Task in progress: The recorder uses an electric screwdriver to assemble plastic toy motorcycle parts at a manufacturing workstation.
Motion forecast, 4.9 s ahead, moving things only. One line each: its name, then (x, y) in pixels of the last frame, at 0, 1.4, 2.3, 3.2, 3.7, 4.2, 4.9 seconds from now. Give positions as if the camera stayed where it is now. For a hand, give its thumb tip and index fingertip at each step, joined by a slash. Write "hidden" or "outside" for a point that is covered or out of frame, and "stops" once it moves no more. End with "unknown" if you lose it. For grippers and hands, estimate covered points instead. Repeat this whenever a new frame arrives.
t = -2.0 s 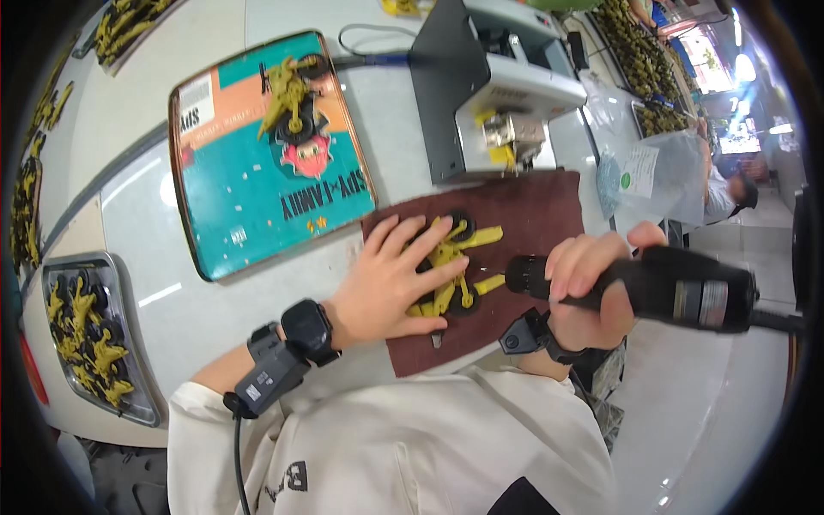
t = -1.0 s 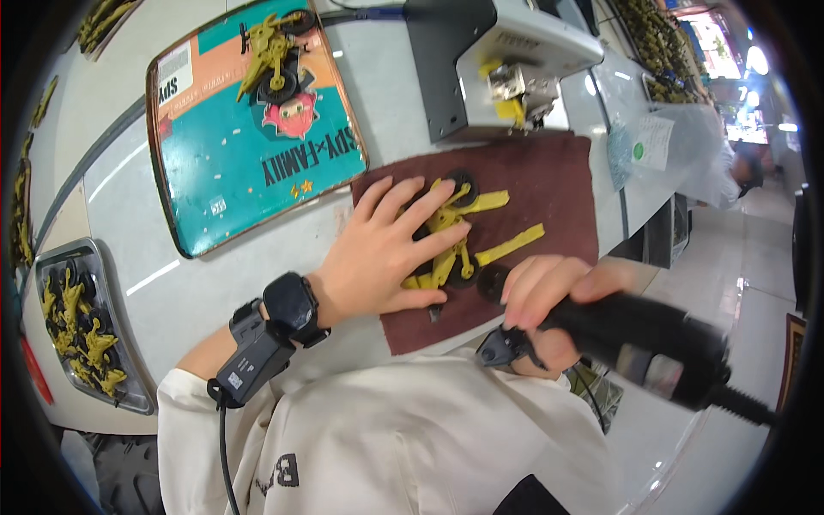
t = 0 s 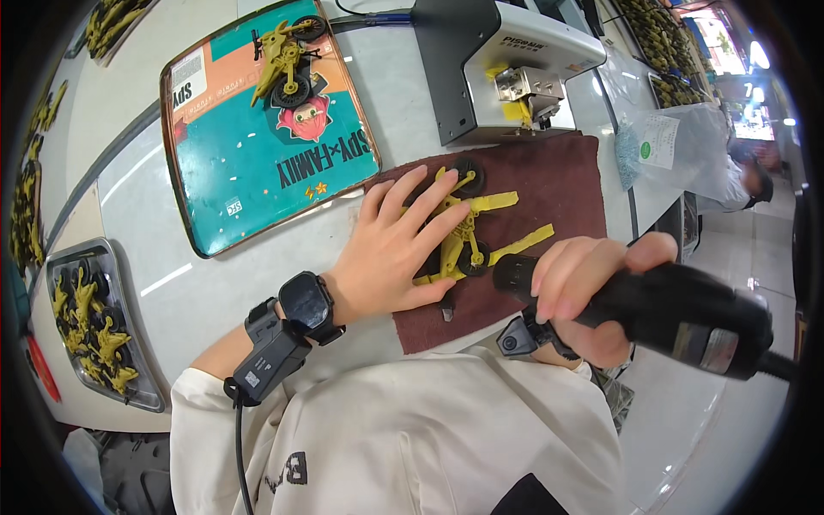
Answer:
black electric screwdriver: (644, 306) (651, 198) (627, 186) (629, 190) (698, 225) (674, 99) (634, 232)
yellow toy motorcycle: (455, 225) (443, 242) hidden hidden hidden hidden hidden
yellow toy motorcycle: (283, 62) (283, 62) (283, 60) (347, 25) (457, 235) stops
left hand: (442, 279)/(468, 207) (442, 286)/(465, 228) (275, 99)/(292, 11) (326, 69)/outside (457, 291)/(459, 198) (458, 296)/(453, 196) (455, 291)/(451, 193)
right hand: (580, 348)/(643, 251) (669, 180)/(664, 153) (621, 169)/(628, 147) (624, 172)/(628, 147) (730, 221)/(706, 183) (658, 65)/(664, 30) (587, 233)/(629, 155)

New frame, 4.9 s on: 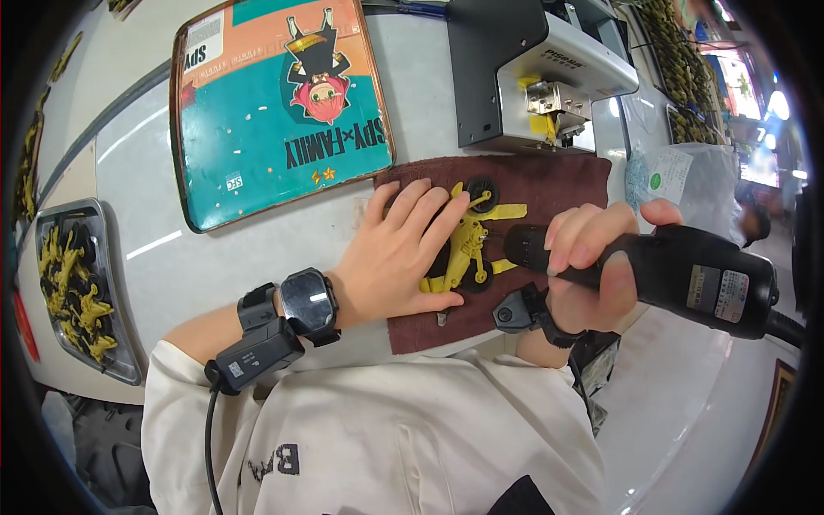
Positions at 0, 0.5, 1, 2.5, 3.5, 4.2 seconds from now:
black electric screwdriver: (650, 269) (640, 277) (703, 141) (710, 144) (649, 189) (703, 149)
right hand: (606, 263)/(657, 192) (594, 275)/(639, 211) (695, 102)/(706, 80) (697, 96)/(708, 85) (610, 169)/(632, 129) (712, 111)/(720, 84)

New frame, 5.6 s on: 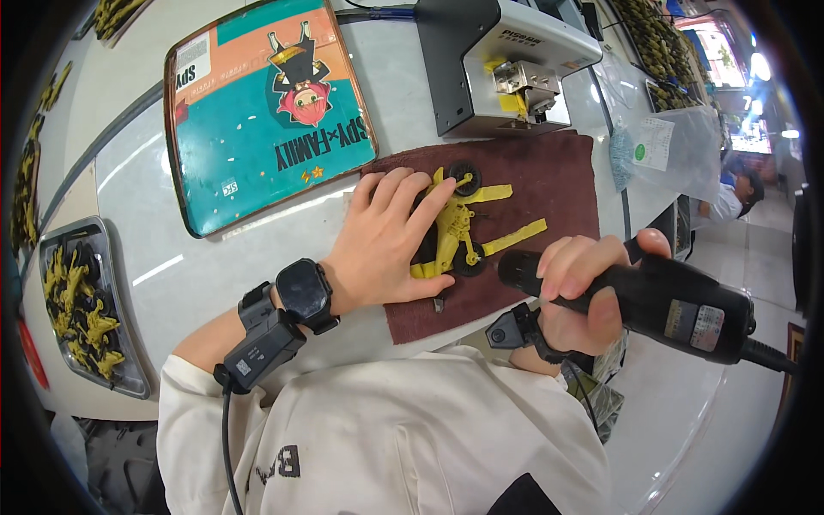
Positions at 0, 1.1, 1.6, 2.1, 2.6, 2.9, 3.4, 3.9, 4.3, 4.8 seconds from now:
black electric screwdriver: (633, 296) (708, 141) (633, 282) (590, 306) (601, 304) (635, 204) (615, 164) (607, 158) (606, 159) (604, 164)
yellow toy motorcycle: (452, 224) (454, 223) (447, 223) (447, 223) (445, 235) (272, 175) (61, 252) (71, 259) (85, 264) (69, 306)
left hand: (441, 277)/(453, 181) (446, 276)/(457, 183) (443, 276)/(451, 181) (441, 273)/(455, 182) (451, 282)/(463, 187) (328, 235)/(247, 113) (108, 288)/(27, 271) (122, 310)/(38, 259) (48, 357)/(86, 230) (89, 298)/(58, 313)
right hand: (611, 307)/(652, 218) (726, 119)/(689, 115) (620, 318)/(661, 219) (523, 339)/(595, 262) (552, 348)/(558, 263) (700, 199)/(676, 166) (638, 136)/(606, 148) (613, 134)/(598, 115) stops

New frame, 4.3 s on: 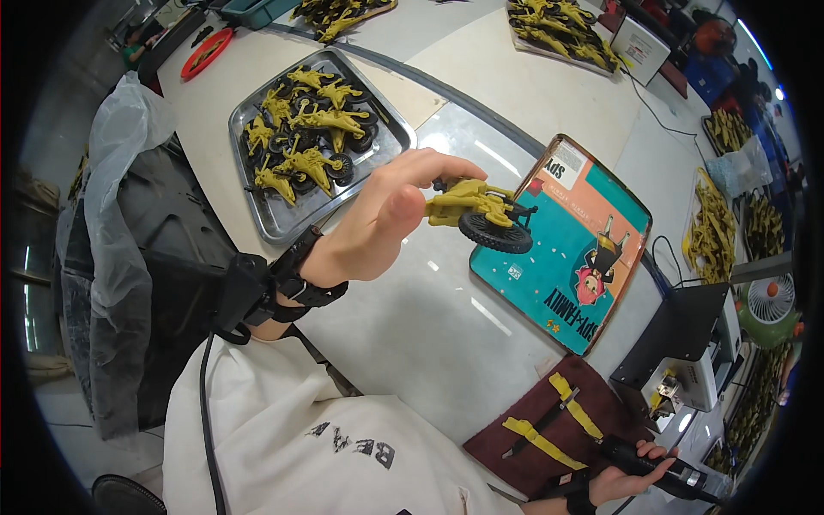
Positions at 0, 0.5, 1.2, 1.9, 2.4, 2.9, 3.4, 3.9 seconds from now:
black electric screwdriver: (654, 467) (648, 468) (650, 466) (655, 455) (653, 451) (655, 444) (643, 452) (664, 455)
yellow toy motorcycle: (474, 209) (317, 121) (323, 95) hidden hidden hidden hidden hidden
steel tray: (319, 142) (319, 142) (321, 136) (297, 47) hidden (88, 99) (336, 112) (338, 130)
left hand: (402, 193)/(474, 178) (341, 150)/(308, 110) (283, 195)/(319, 188) (238, 133)/(263, 107) (52, 133)/(81, 59) (84, 152)/(96, 100) (284, 186)/(293, 177) (275, 205)/(304, 209)
right hand: (670, 458)/(675, 442) (669, 457)/(673, 443) (669, 457)/(672, 445) (674, 458)/(657, 458) (675, 460)/(657, 457) (672, 449)/(672, 437) (664, 457)/(675, 445) (614, 449)/(658, 432)

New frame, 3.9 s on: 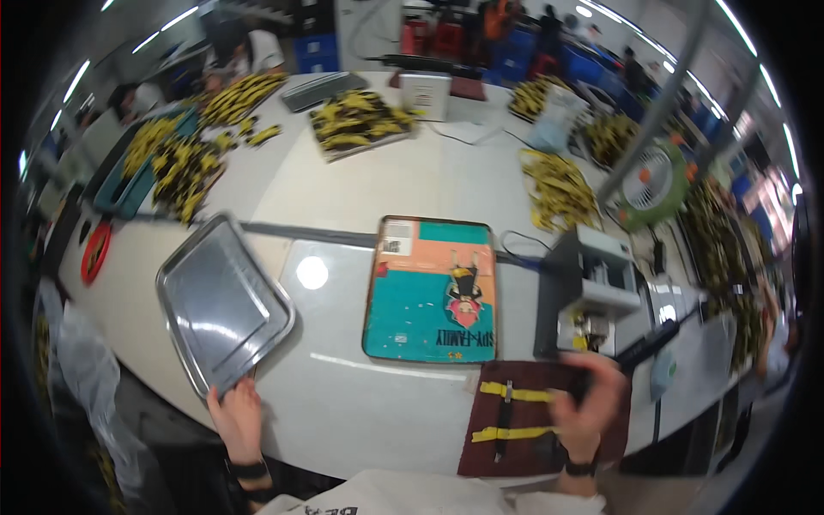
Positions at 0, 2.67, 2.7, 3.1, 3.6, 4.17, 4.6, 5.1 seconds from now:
teal Spy x Family tin tray: (431, 290) (684, 375) (679, 368) (688, 409) (689, 402) stops
tray piled with yellow toy motorcycles: hidden hidden hidden (729, 333) (729, 333) (713, 317) (717, 309) (740, 309)
left hand: (211, 383)/(233, 377) (338, 175)/(319, 159) (322, 177)/(304, 162) (376, 216)/(373, 194) (423, 273)/(427, 251) (415, 278)/(418, 254) (419, 281)/(423, 257) (426, 282)/(438, 256)
right hand: (551, 395)/(579, 358) (665, 426)/(682, 410) (662, 416)/(679, 399) (663, 442)/(665, 444) (719, 402)/(724, 403) (705, 357)/(704, 356) (709, 342)/(708, 342) (727, 347)/(728, 346)

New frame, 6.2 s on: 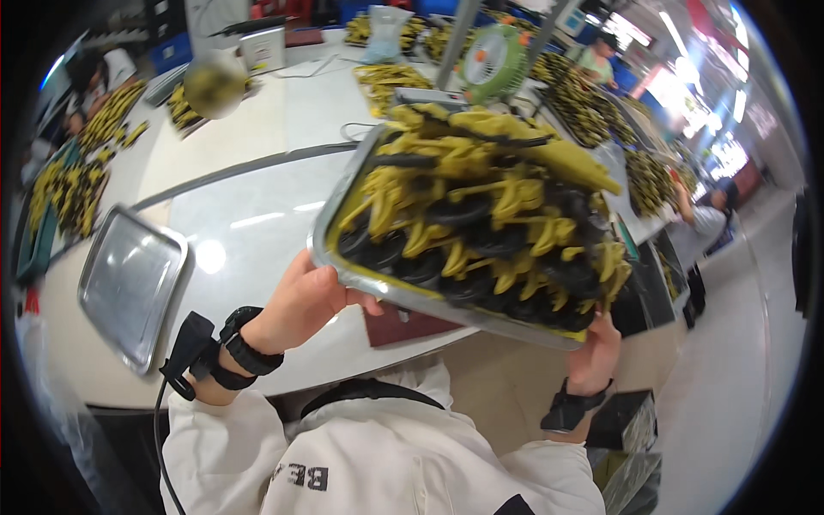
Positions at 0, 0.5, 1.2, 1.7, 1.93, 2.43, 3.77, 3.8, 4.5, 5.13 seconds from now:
black electric screwdriver: (483, 179) (483, 179) (483, 179) (483, 179) (483, 179) (483, 179) (483, 179) (483, 179) (489, 183) (498, 211)
teal Spy x Family tin tray: (608, 245) (608, 245) (608, 245) (608, 245) (608, 245) (608, 245) (623, 227) (624, 226) (598, 202) hidden
tray piled with yellow toy motorcycles: (470, 225) (270, 201) (280, 185) (274, 171) (267, 178) (241, 190) (246, 165) stops
yellow toy motorcycle: hidden hidden hidden hidden hidden hidden hidden hidden (264, 181) (351, 209)
left hand: (323, 269)/(371, 227) (218, 285)/(227, 255) (222, 261)/(230, 242) (237, 253)/(244, 239) (252, 252)/(248, 235) (190, 217)/(199, 210) (180, 177)/(171, 142) (193, 176)/(182, 136) (280, 220)/(279, 170) (333, 222)/(343, 205)
right hand: (593, 317)/(588, 285) (383, 219)/(365, 195) (361, 221)/(344, 207) (345, 218)/(329, 203) (333, 241)/(315, 228) (417, 234)/(395, 232) (610, 253)/(620, 257) (614, 249)/(624, 252) (484, 201)/(499, 177) (484, 224)/(510, 191)

